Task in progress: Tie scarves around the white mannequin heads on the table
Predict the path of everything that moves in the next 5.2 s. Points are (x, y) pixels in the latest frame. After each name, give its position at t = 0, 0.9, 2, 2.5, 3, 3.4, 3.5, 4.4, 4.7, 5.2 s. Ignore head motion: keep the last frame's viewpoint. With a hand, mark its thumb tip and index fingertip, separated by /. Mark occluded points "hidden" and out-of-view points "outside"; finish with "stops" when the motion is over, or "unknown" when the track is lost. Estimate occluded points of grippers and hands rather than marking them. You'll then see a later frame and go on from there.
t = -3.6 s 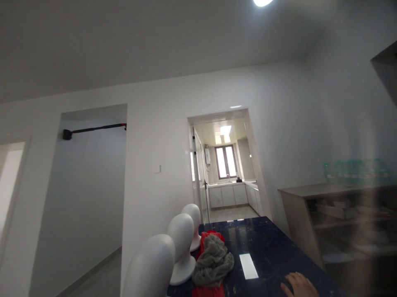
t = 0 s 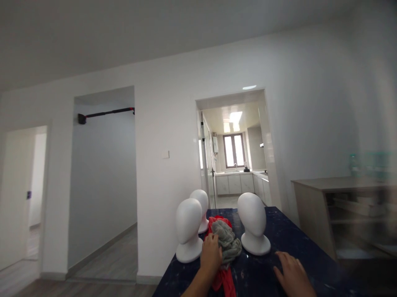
gray scarf: (227, 242) (225, 246) (216, 232) (187, 237) (193, 217) (202, 203) (208, 194) (248, 176) (262, 192) (263, 212)
left hand: (218, 250)/(220, 240) (227, 219)/(229, 225) (217, 175)/(222, 177) (212, 181)/(208, 184) (203, 189)/(203, 186) (209, 181)/(208, 179) (217, 177)/(214, 175) (196, 149)/(196, 144) (198, 134)/(198, 136) (208, 168)/(212, 163)
right hand: (279, 268)/(274, 257) (265, 270)/(259, 255) (245, 204)/(249, 206) (272, 162)/(271, 165) unknown

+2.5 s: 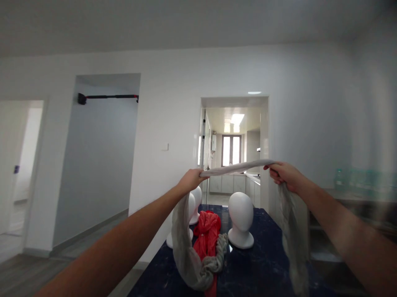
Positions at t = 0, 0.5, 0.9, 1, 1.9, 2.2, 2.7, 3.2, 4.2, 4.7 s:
gray scarf: (182, 223) (190, 207) (198, 196) (206, 188) (243, 176) (253, 191) (250, 208) (254, 206) (261, 210) (272, 234)
left hand: (209, 177)/(205, 180) (199, 183)/(200, 181) (207, 176)/(206, 175) (215, 174)/(212, 171) (199, 145)/(199, 141) (202, 133)/(202, 134) (207, 164)/(211, 161) (203, 143)/(204, 136) (201, 153)/(201, 149) (218, 186)/(215, 187)

